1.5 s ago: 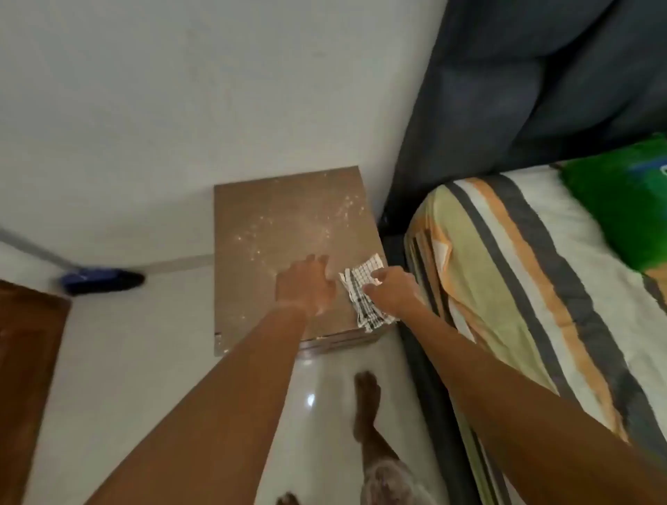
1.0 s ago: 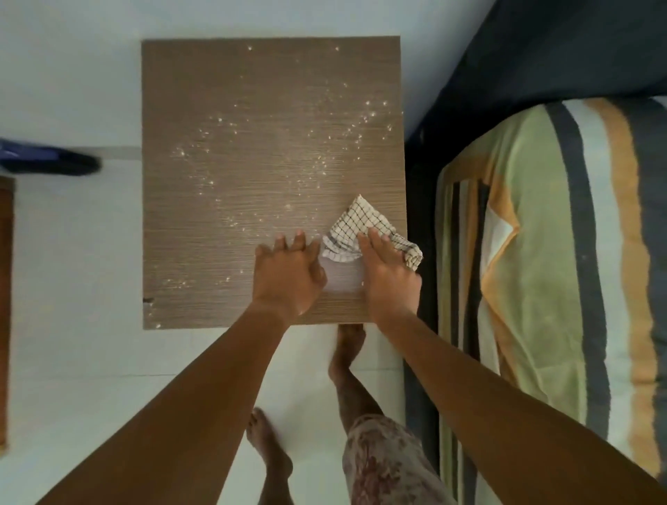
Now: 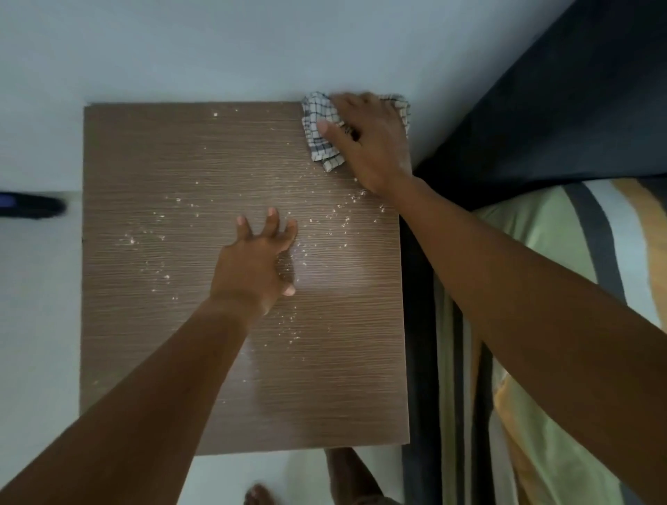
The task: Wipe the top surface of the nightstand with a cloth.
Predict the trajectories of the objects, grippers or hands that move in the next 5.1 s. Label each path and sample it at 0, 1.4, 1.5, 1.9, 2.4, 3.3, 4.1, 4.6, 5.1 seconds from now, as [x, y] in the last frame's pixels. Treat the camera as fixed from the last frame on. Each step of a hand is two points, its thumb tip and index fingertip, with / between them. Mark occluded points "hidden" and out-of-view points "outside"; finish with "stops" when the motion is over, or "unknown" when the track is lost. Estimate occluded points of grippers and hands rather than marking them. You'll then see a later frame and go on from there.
white checkered cloth: [344, 125] [339, 486] outside [352, 437] [364, 131] [292, 216] [288, 451] [297, 472] [316, 220]
left hand: [292, 288]/[293, 215] [281, 437]/[269, 389] [280, 438]/[267, 390] [260, 418]/[260, 366] [244, 291]/[243, 231] [246, 277]/[245, 217] [233, 421]/[227, 375] [233, 421]/[221, 386] [187, 261]/[189, 246]
right hand: [326, 120]/[334, 103] [367, 498]/[349, 470] outside/[351, 481] [347, 435]/[338, 411] [367, 126]/[354, 129] [267, 242]/[279, 205] [288, 463]/[274, 438] [307, 461]/[302, 446] [310, 216]/[317, 200]

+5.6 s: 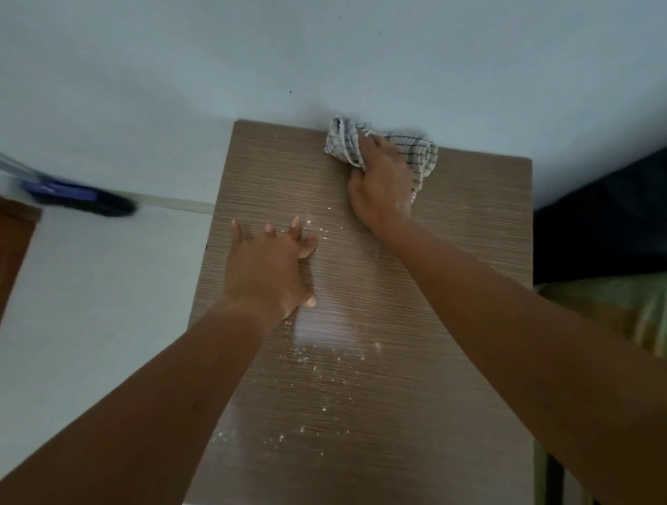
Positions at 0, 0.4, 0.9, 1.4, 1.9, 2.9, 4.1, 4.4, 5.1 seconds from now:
white checkered cloth: [379, 153] [371, 190] [336, 427] outside [357, 413] [281, 145] outside [346, 418] [269, 134]
left hand: [317, 297]/[320, 228] [319, 299]/[318, 227] [262, 462]/[260, 408] [255, 481]/[247, 438] [239, 396]/[240, 384] [243, 312]/[241, 236] [188, 460]/[177, 416] [200, 425]/[181, 389] [217, 286]/[215, 256]
right hand: [361, 172]/[355, 139] [353, 198]/[352, 186] [315, 458]/[322, 411] outside [354, 411]/[358, 391] [269, 161]/[277, 156] outside [367, 418]/[363, 384] [276, 160]/[273, 142]

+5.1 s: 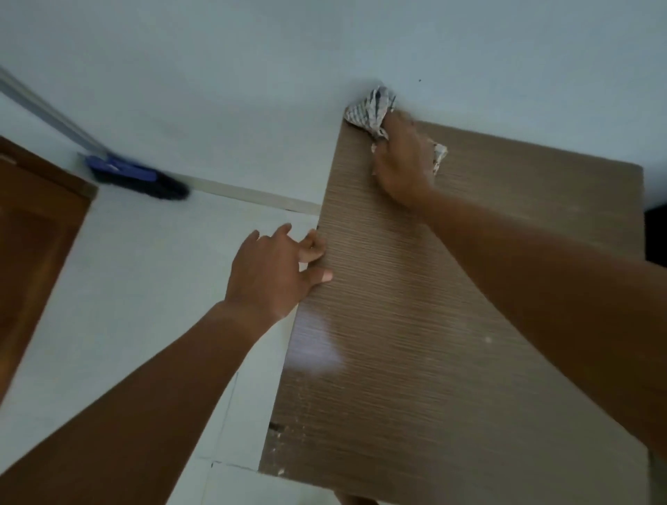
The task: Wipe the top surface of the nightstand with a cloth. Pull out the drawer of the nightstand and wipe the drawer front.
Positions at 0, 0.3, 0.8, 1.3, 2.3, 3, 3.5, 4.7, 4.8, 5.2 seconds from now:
white checkered cloth: [384, 123] [366, 135] [316, 346] [309, 503] [496, 495] outside [426, 482] [509, 495] [490, 488] outside
brown wood-grain drawer: [413, 497] [413, 497] [413, 497] [413, 497] [413, 497] [413, 497] [398, 481] outside outside outside
left hand: [333, 268]/[325, 239] [330, 268]/[320, 238] [282, 388]/[281, 370] [251, 489]/[257, 447] outside/[364, 481] [382, 503]/[364, 470] [375, 477]/[383, 459] outside outside outside
right hand: [388, 149]/[382, 131] [355, 148]/[354, 137] [300, 368]/[295, 329] outside/[289, 497] [465, 498]/[476, 455] outside [400, 477]/[403, 469] [495, 494]/[499, 476] [468, 482]/[472, 467] [502, 503]/[502, 486]

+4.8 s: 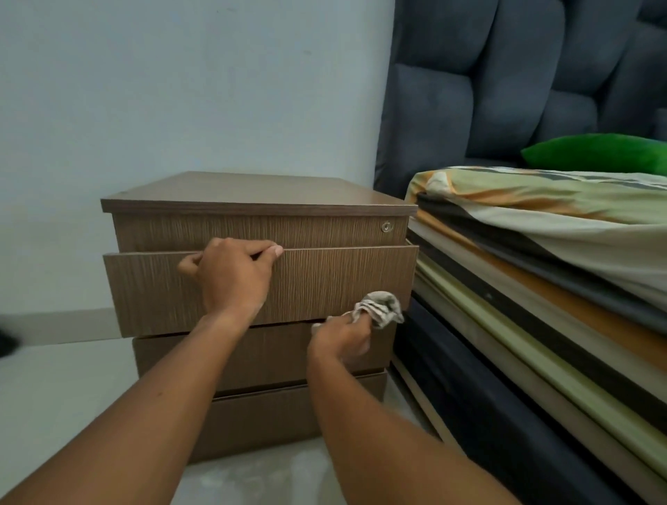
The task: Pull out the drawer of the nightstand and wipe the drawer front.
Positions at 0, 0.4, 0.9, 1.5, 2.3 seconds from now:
white checkered cloth: [373, 311] [393, 281] [343, 251] [140, 272] [170, 316]
brown wood-grain drawer: [271, 288] [266, 286] [272, 285] [261, 288] [254, 288]
left hand: [276, 237]/[276, 240] [272, 235]/[269, 238] [243, 241]/[250, 234] [83, 247]/[115, 260] [111, 244]/[121, 255]
right hand: [353, 315]/[352, 309] [371, 288]/[367, 284] [312, 253]/[307, 241] [79, 303]/[102, 255] [153, 356]/[138, 318]

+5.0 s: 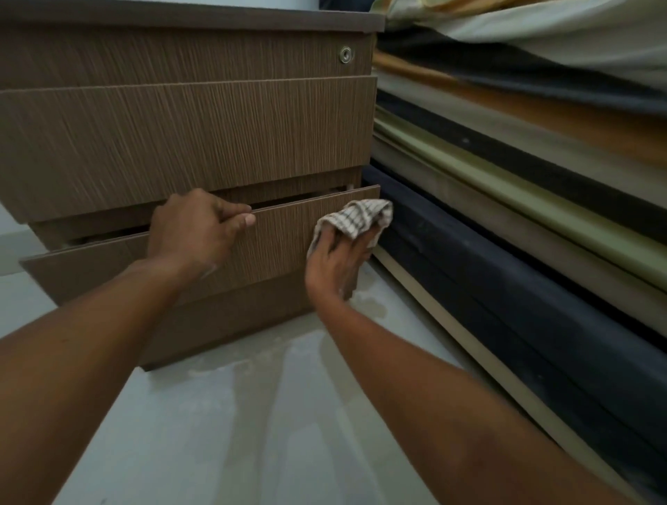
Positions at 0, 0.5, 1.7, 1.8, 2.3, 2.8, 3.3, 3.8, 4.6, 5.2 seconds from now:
white checkered cloth: [352, 223] [380, 225] [113, 318] [149, 319] [120, 287] [210, 222] [344, 195] [297, 244] [285, 285] [339, 258]
brown wood-grain drawer: [224, 255] [219, 257] [226, 251] [226, 248] [224, 247] [210, 249] [218, 243] [228, 239] stops
brown wood-grain drawer: [240, 314] [240, 314] [240, 314] [240, 314] [240, 314] [240, 314] [240, 314] [249, 304] [252, 319] [250, 315]
left hand: [252, 209]/[246, 202] [250, 210]/[244, 203] [16, 226]/[27, 247] [54, 236]/[63, 239] [43, 220]/[68, 231] [125, 219]/[142, 221] [187, 211]/[197, 214] [235, 288]/[245, 265] [228, 297]/[233, 297] [223, 293]/[235, 298]
right hand: [327, 224]/[369, 217] [372, 233]/[370, 226] [130, 343]/[84, 315] [167, 337]/[127, 312] [127, 312]/[82, 284] [212, 239]/[200, 208] [354, 209]/[358, 184] [304, 260]/[302, 241] [288, 295]/[282, 276] [354, 258]/[351, 251]

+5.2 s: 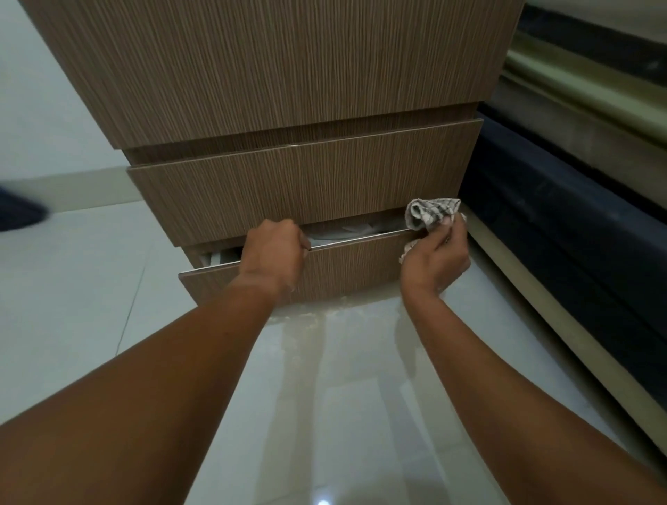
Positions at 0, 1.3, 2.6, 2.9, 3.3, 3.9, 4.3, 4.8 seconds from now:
white checkered cloth: [429, 219] [370, 226] [466, 232] [434, 258] [372, 247] [311, 246] [274, 257] [233, 272]
brown wood-grain drawer: [325, 271] [324, 272] [329, 268] [327, 267] [323, 267] [326, 265] [318, 264] [301, 264]
left hand: [299, 243]/[310, 250] [310, 254]/[307, 243] [328, 243]/[322, 235] [328, 241]/[321, 233] [302, 251]/[301, 237] [189, 270]/[209, 260] [184, 260]/[210, 246] [173, 264]/[194, 245]
right hand: [450, 221]/[444, 213] [381, 232]/[386, 210] [443, 228]/[467, 218] [418, 262]/[437, 251] [358, 266]/[383, 249] [313, 261]/[309, 234] [260, 282]/[257, 241] [223, 294]/[200, 275]

